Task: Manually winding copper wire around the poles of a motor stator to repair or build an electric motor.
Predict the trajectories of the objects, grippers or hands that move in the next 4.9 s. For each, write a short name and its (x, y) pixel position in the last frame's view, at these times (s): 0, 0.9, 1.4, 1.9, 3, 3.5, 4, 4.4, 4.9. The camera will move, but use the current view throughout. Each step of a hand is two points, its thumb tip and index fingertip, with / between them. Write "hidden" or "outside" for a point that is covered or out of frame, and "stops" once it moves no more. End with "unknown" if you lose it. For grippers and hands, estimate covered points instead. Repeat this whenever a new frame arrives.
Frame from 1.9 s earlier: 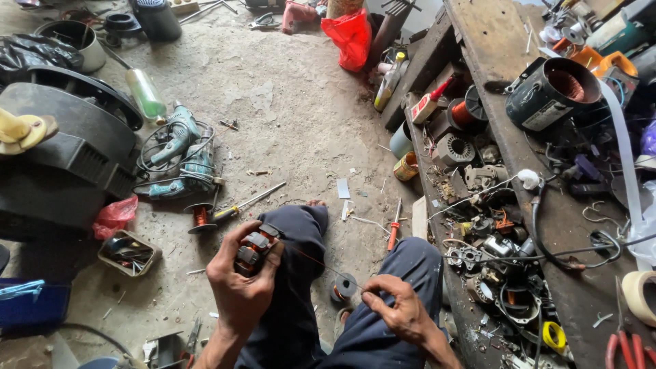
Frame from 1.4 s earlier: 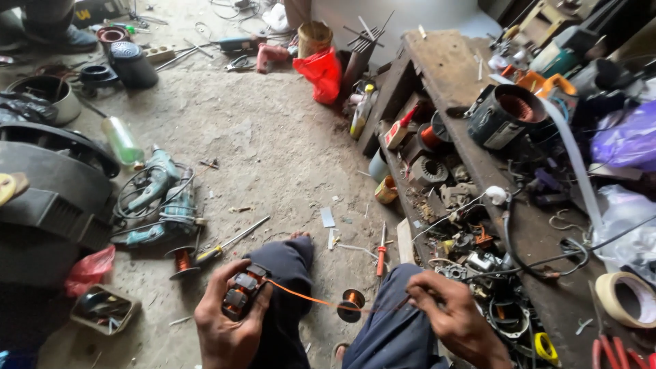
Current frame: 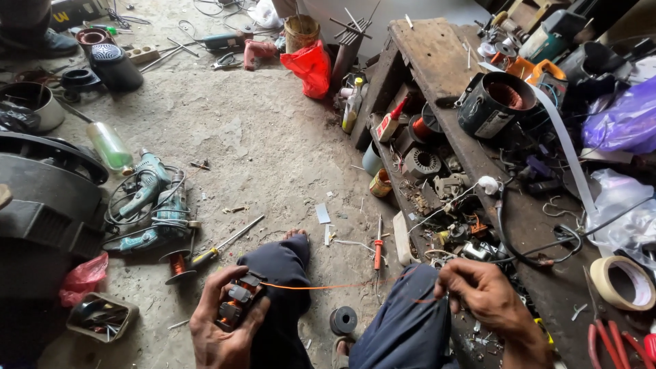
motor stator with copper coils: (238, 301) (242, 291) (248, 294) (244, 292) (233, 290) (240, 287) (247, 285) (246, 285) (239, 284)
copper wire strand: (343, 286) hidden hidden (341, 276) (326, 169) (340, 254) (287, 278) (277, 279) (268, 280)
small black spool of copper wire: (343, 321) (353, 309) (353, 309) (353, 309) (342, 300) (325, 297) hidden hidden hidden
left hand: (267, 307)/(245, 270) (265, 295)/(249, 262) (272, 299)/(255, 265) (269, 299)/(252, 263) (258, 292)/(237, 261) (264, 292)/(247, 259) (276, 289)/(259, 257) (274, 291)/(249, 253) (268, 285)/(251, 258)

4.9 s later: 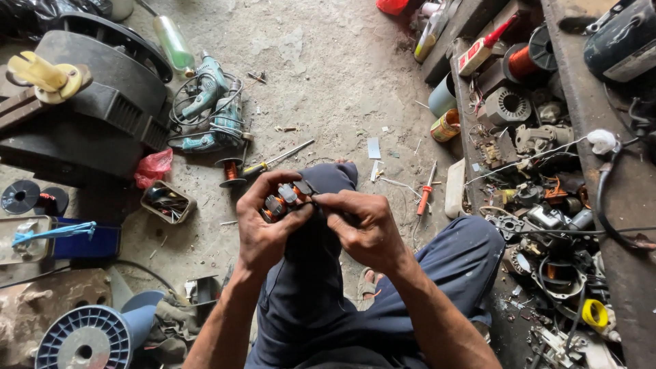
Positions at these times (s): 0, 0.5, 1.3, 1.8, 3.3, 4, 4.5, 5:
motor stator with copper coils: (287, 201) (279, 199) (284, 231) (297, 247) (315, 252) (305, 214) (312, 203) (317, 204)
copper wire strand: (317, 202) (310, 203) (311, 214) (330, 233) (343, 231) (334, 209) (341, 205) (341, 201)
left hand: (316, 207)/(302, 177) (300, 201)/(279, 173) (285, 223)/(295, 204) (308, 247)/(312, 227) (331, 253)/(331, 231) (335, 226)/(322, 174) (339, 217)/(332, 169) (340, 213)/(329, 168)
right hand: (328, 210)/(316, 206) (316, 208)/(305, 205) (314, 218)/(315, 219) (329, 245)/(334, 245) (343, 232)/(340, 230) (343, 219)/(335, 216) (345, 209)/(338, 206) (349, 209)/(339, 206)

